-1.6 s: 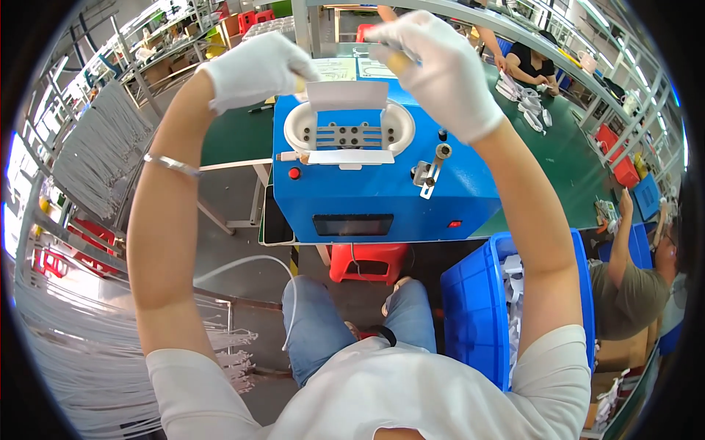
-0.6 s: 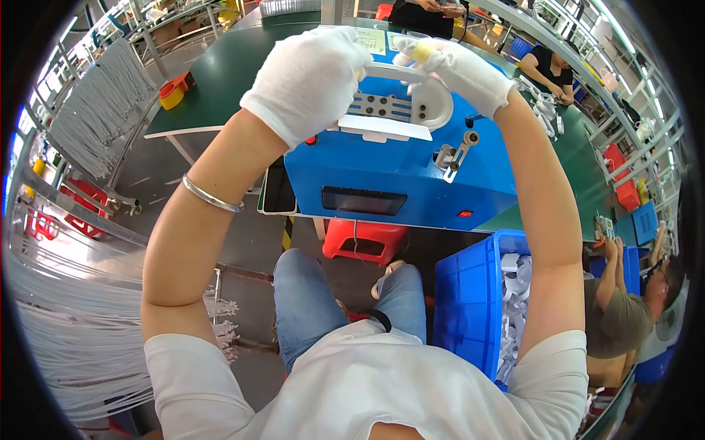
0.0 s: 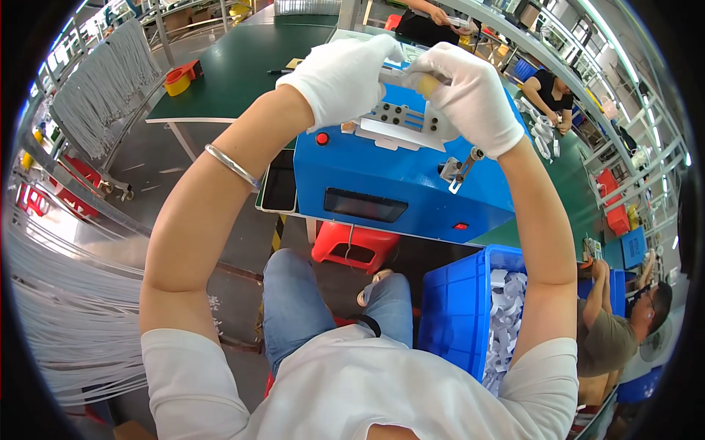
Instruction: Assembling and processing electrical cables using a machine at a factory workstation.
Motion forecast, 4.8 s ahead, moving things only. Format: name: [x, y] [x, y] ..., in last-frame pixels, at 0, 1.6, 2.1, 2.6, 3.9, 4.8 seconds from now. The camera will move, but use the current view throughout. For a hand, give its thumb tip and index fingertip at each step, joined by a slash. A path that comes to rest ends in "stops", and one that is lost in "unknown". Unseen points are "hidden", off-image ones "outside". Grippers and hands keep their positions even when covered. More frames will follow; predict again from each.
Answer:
coiled white cable in paper sleeve: [401, 108] [394, 105] [387, 91] [535, 211] [535, 211] hidden
white paper cable sleeve: hidden hidden hidden hidden [520, 278] [397, 101]
left hand: [370, 77]/[388, 51] [367, 145]/[378, 127] [446, 171]/[396, 85] [323, 239]/[306, 195] [417, 251]/[407, 233] [343, 64]/[339, 57]
right hand: [422, 79]/[408, 71] [422, 94]/[406, 82] [495, 138]/[489, 129] [538, 260]/[537, 252] [538, 279]/[538, 273] [460, 112]/[455, 97]

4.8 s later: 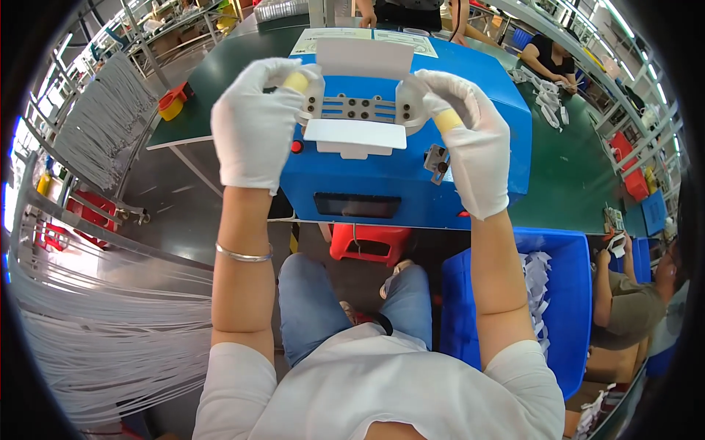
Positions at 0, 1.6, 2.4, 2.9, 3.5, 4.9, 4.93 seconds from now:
white cable: hidden [129, 255] [307, 302] [406, 199] [357, 222] [504, 282] [504, 277]
left hand: [297, 70]/[294, 63] [252, 306]/[270, 304] [113, 292]/[142, 289] [354, 174]/[356, 178] [296, 110]/[299, 113] [364, 293]/[373, 278] [368, 295]/[377, 281]
right hand: [432, 95]/[427, 79] [303, 216]/[289, 173] [552, 220]/[531, 209] [481, 233]/[474, 239] [526, 196]/[523, 204] [560, 175]/[557, 186] [558, 175]/[555, 187]

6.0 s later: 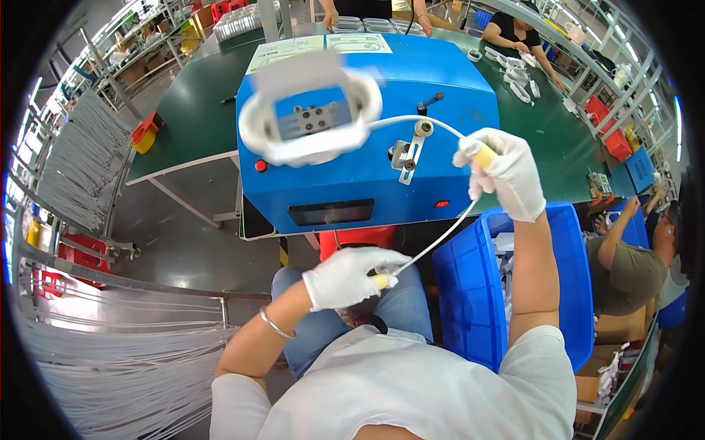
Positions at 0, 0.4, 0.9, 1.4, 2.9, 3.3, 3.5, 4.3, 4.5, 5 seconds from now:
white paper cable sleeve: [308, 110] [308, 110] [308, 110] [316, 120] [328, 111] [325, 112] [330, 112] [409, 80] [521, 83] [515, 147]
white cable: [441, 132] [376, 122] [331, 108] [325, 114] [339, 107] [334, 108] [335, 105] [433, 79] [536, 109] [510, 154]
left hand: [391, 283]/[404, 262] [277, 67]/[300, 56] [274, 70]/[287, 61] [272, 92]/[274, 79] [290, 91]/[290, 78] [255, 93]/[243, 77] [260, 134]/[259, 108] [365, 287]/[332, 150] [308, 302]/[308, 227] [271, 256]/[261, 230]
right hand: [467, 141]/[464, 150] [414, 49]/[415, 38] [365, 28]/[353, 12] [348, 90]/[340, 80] [331, 77]/[319, 65] [309, 76]/[320, 72] [342, 70]/[326, 68] [467, 74]/[450, 66] [551, 103]/[544, 113] [487, 260]/[489, 259]

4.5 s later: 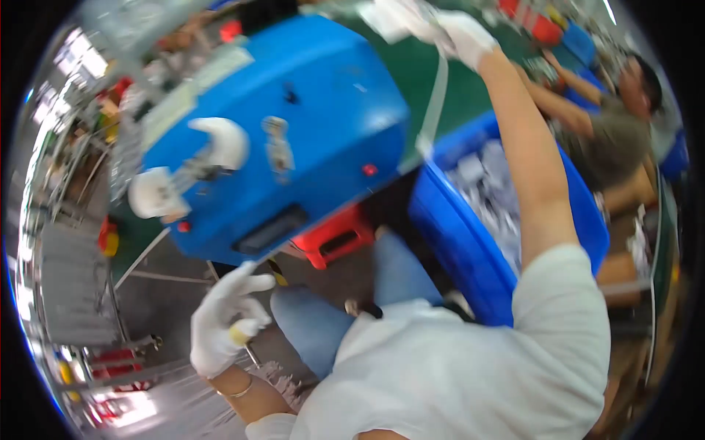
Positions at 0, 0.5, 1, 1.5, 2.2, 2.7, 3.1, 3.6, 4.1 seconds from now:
white paper cable sleeve: [394, 18] [428, 79] [428, 79] [428, 79] hidden hidden hidden hidden hidden
white cable: [424, 33] [427, 88] [427, 88] [427, 88] hidden hidden hidden hidden hidden
white paper cable sleeve: hidden hidden [476, 149] [473, 161] [356, 175] [185, 171] [196, 159] [213, 157] [213, 157]
left hand: [259, 327]/[241, 261] [233, 298]/[222, 277] [291, 250]/[284, 229] [300, 255]/[298, 237] [287, 195]/[273, 162] [143, 194]/[133, 177] [200, 210]/[221, 204] [130, 350]/[117, 360] [110, 422]/[115, 427]
right hand: [429, 19]/[428, 32] [457, 197]/[460, 195] [499, 145]/[496, 137] [494, 160]/[493, 157] [378, 113]/[371, 106] [223, 127]/[222, 110] [206, 116]/[197, 97] [313, 123]/[296, 111] [302, 245]/[300, 245]

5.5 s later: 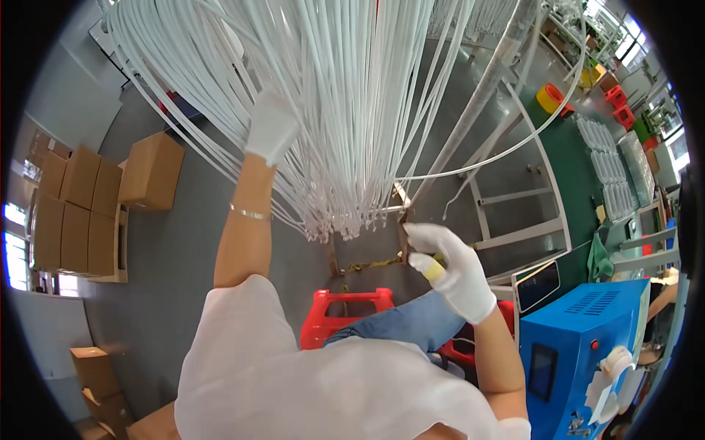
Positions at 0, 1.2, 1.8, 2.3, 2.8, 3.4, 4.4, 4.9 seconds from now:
white cable: hidden hidden hidden hidden hidden hidden [539, 120] [557, 148]
bunch of long white cables: [297, 110] [277, 139] [275, 141] [265, 140] [276, 127] [284, 106] [298, 68] [321, 110]
left hand: [299, 106]/[287, 92] [284, 199]/[284, 197] [284, 273]/[286, 266] [311, 276]/[313, 273] [321, 262]/[318, 259] [344, 286]/[339, 266] [369, 99]/[390, 42] [544, 238]/[542, 222]
right hand: [413, 264]/[413, 232] [437, 232]/[433, 229] [473, 250]/[471, 237] [393, 292]/[389, 289] [436, 271]/[433, 265] [447, 345]/[445, 339] [439, 363]/[433, 358] [464, 367]/[459, 361]

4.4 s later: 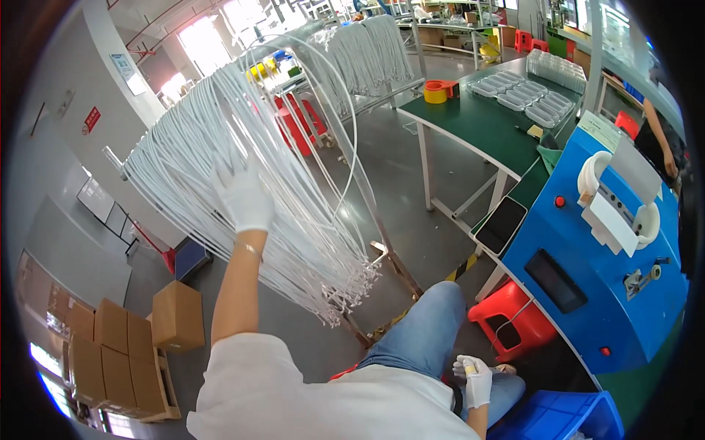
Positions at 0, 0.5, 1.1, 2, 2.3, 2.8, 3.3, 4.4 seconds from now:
white cable: [350, 121] [364, 124] [456, 222] [505, 347] [461, 335] [512, 302] [565, 290] [493, 390]
bunch of long white cables: [242, 187] [267, 207] [267, 207] [267, 207] [267, 207] [267, 207] [267, 207] hidden
left hand: [254, 177]/[246, 147] [424, 181]/[419, 174] [435, 299]/[438, 290] [489, 269]/[488, 276] [343, 199]/[357, 198] [449, 231]/[458, 247] [547, 231]/[547, 243] [461, 236]/[453, 224]
right hand: [467, 360]/[460, 359] [484, 345]/[478, 343] [525, 303]/[509, 329] [570, 426]/[557, 417] [535, 423]/[525, 420] [535, 364]/[531, 359] [589, 373]/[586, 378] outside

